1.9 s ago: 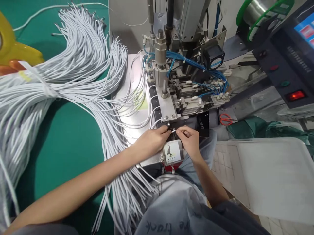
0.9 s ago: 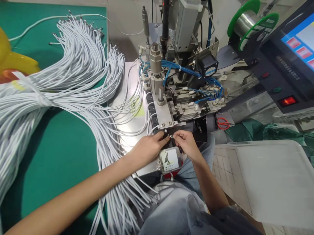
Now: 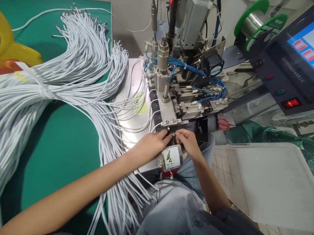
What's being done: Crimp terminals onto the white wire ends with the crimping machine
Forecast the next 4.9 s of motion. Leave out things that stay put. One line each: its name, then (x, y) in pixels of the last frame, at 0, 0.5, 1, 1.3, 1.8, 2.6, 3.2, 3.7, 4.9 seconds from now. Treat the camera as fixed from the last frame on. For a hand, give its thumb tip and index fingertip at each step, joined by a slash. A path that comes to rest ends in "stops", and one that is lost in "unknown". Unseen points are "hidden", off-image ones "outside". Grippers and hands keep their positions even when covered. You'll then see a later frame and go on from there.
white cable: (172, 134) (169, 136) (167, 136) (162, 133) (156, 126) stops
white cable: hidden hidden hidden hidden (187, 179) (192, 175) (191, 169) (186, 165) (173, 138)
left hand: (161, 142)/(171, 135) (158, 141)/(162, 140) (153, 143)/(155, 146) (152, 139)/(155, 140) (184, 166)/(185, 160) (184, 163)/(188, 164) (177, 159)/(184, 160) (176, 156)/(182, 155) (162, 140)/(171, 135)
right hand: (175, 133)/(175, 135) (174, 131)/(176, 137) (175, 131)/(178, 138) (184, 147)/(182, 154) (177, 165)/(175, 167) (189, 156)/(184, 154) (188, 156)/(184, 163) (187, 152)/(183, 161) (175, 133)/(175, 136)

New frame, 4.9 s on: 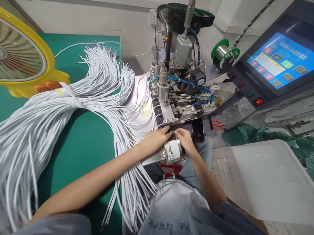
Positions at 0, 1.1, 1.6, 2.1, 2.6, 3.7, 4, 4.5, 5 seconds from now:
white cable: (173, 133) (163, 129) (161, 126) stops
white cable: hidden hidden (148, 174) (184, 151) (187, 151) (183, 147) (181, 145) (176, 136) (174, 132)
left hand: (164, 137)/(171, 133) (156, 134)/(158, 135) (158, 131)/(158, 132) (180, 146)/(183, 143) (180, 147)/(182, 150) (177, 146)/(177, 148) (172, 143)/(172, 144) (170, 138)/(170, 142) (165, 135)/(170, 134)
right hand: (174, 131)/(175, 134) (184, 133)/(183, 137) (153, 173)/(149, 177) (184, 147)/(185, 144) (184, 145)/(179, 147) (182, 142)/(178, 147) (181, 141)/(182, 150) (180, 135)/(176, 138) (175, 131)/(175, 133)

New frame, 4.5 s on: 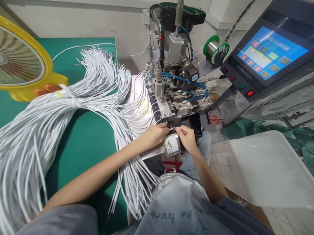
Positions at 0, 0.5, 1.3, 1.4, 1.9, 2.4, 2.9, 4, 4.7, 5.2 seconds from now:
white cable: (172, 129) (170, 127) (171, 127) (171, 128) (170, 128) (162, 124) (160, 123) (157, 121) stops
white cable: hidden hidden hidden hidden hidden hidden (150, 167) (182, 141) (182, 140) (179, 138)
left hand: (168, 133)/(168, 136) (163, 130)/(168, 129) (163, 132)/(169, 128) (163, 132)/(168, 128) (162, 132)/(166, 130) (154, 129)/(156, 131) (157, 128)/(157, 129) (181, 142)/(183, 144) (177, 143)/(182, 144) (169, 138)/(176, 138)
right hand: (177, 129)/(174, 133) (172, 126)/(172, 128) (172, 126)/(173, 128) (172, 126)/(173, 129) (170, 125)/(174, 130) (180, 133)/(178, 139) (153, 167)/(150, 170) (183, 140)/(180, 142) (182, 139)/(179, 144) (180, 137)/(181, 145)

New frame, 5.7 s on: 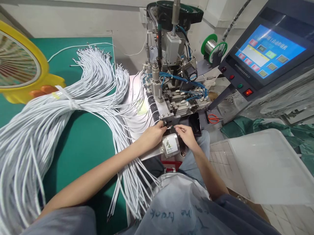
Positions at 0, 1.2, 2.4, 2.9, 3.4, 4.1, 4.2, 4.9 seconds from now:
white cable: (170, 127) (170, 127) (169, 127) (160, 124) (156, 121) stops
white cable: hidden hidden hidden hidden (176, 156) (176, 135) stops
left hand: (162, 131)/(163, 133) (161, 131)/(168, 128) (160, 132)/(165, 129) (154, 129)/(156, 127) (178, 143)/(178, 144) (174, 137)/(177, 140) (174, 137)/(176, 141) (164, 137)/(170, 137)
right hand: (176, 128)/(173, 128) (172, 126)/(171, 126) (170, 125)/(172, 129) (166, 153)/(164, 156) (170, 153)/(168, 159) (178, 135)/(174, 137) (178, 136)/(175, 138) (176, 135)/(177, 143)

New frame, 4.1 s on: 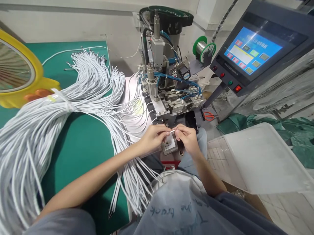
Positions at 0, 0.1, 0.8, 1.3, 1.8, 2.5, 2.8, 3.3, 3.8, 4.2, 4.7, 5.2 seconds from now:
white cable: (172, 131) (172, 131) (171, 131) (167, 125) (167, 126) (167, 126) (166, 126) (156, 124) (155, 121) (153, 120) stops
white cable: hidden hidden hidden hidden hidden hidden hidden hidden (145, 162) (178, 148) (175, 138) (174, 137)
left hand: (170, 132)/(173, 136) (170, 133)/(173, 137) (161, 134)/(167, 134) (160, 130)/(164, 129) (158, 130)/(165, 126) (158, 130)/(164, 126) (158, 132)/(162, 130) (151, 131)/(152, 132) (154, 131)/(154, 132) (179, 151)/(180, 147) (177, 140)/(177, 145) (174, 138)/(175, 142)
right hand: (174, 131)/(171, 133) (174, 131)/(171, 134) (172, 131)/(174, 138) (172, 125)/(168, 126) (168, 124)/(167, 126) (167, 123)/(167, 126) (165, 124)/(168, 129) (171, 132)/(170, 136) (146, 164)/(147, 172) (179, 147)/(179, 150) (177, 137)/(174, 137) (176, 135)/(177, 144)

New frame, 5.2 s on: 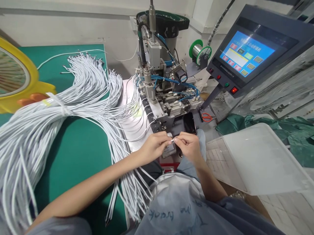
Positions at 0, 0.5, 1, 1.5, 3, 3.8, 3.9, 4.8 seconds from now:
white cable: (172, 140) (171, 137) (165, 128) (164, 126) (159, 128) (151, 125) stops
left hand: (172, 141)/(173, 145) (166, 139)/(169, 141) (163, 132)/(163, 136) (159, 131)/(162, 131) (150, 135)/(151, 138) (148, 131)/(151, 126) (147, 130)/(150, 127) (172, 140)/(174, 142)
right hand: (175, 138)/(175, 147) (173, 137)/(177, 147) (174, 129)/(169, 130) (166, 126)/(165, 129) (166, 126)/(168, 130) (161, 152)/(160, 156) (150, 169)/(149, 171) (176, 137)/(172, 138)

